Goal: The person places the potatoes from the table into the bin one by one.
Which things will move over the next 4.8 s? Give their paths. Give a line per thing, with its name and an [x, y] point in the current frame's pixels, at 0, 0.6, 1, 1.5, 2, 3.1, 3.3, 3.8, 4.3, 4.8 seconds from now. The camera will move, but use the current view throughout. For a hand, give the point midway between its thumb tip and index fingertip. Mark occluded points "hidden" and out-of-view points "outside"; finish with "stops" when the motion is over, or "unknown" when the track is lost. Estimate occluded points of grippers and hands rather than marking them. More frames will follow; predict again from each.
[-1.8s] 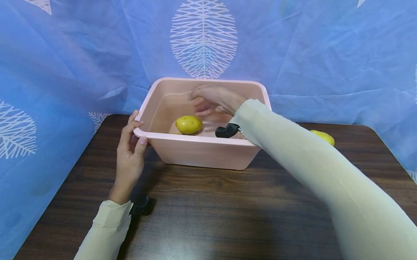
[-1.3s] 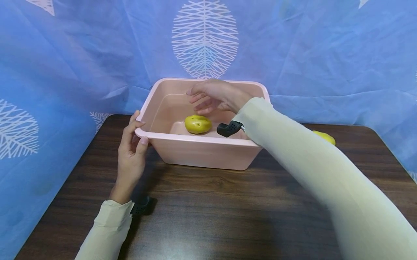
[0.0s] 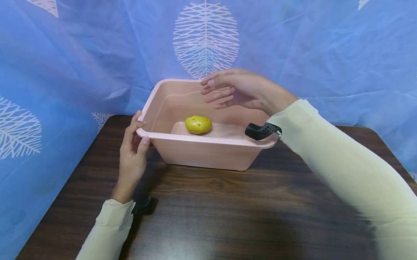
right hand: [210, 83] [229, 85] [243, 90] [265, 93] [283, 103] [318, 125] [320, 127] [323, 130] [319, 134] [318, 139]

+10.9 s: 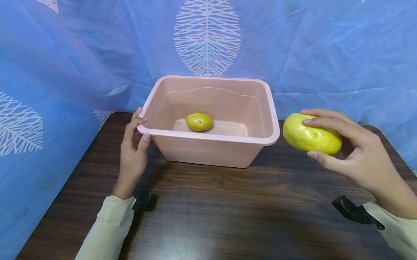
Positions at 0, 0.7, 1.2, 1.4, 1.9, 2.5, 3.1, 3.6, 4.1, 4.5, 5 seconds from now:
yellow potato: [312, 134] [306, 136] [291, 129] [287, 122] [277, 112] [264, 103] [253, 92] [246, 85] [239, 81] [235, 84] [232, 89]
right hand: [313, 140] [307, 143] [293, 134] [288, 125] [276, 110] [263, 98] [253, 86] [245, 77] [238, 72] [233, 75] [230, 81]

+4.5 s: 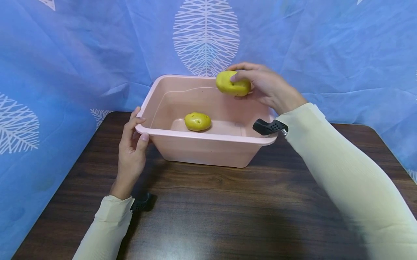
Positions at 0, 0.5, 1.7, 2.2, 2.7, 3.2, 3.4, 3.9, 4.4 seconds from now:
yellow potato: [234, 83] [230, 89] [233, 98] [233, 99] [237, 134] stops
right hand: [232, 75] [229, 81] [232, 91] [233, 92] [234, 92] [232, 91] [232, 91] [233, 89] [236, 88]

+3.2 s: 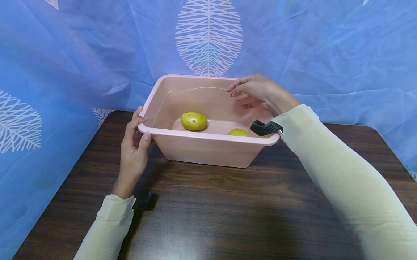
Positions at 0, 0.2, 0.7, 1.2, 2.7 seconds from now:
right hand: [234, 91] [234, 91] [235, 89] [238, 88] [295, 122]

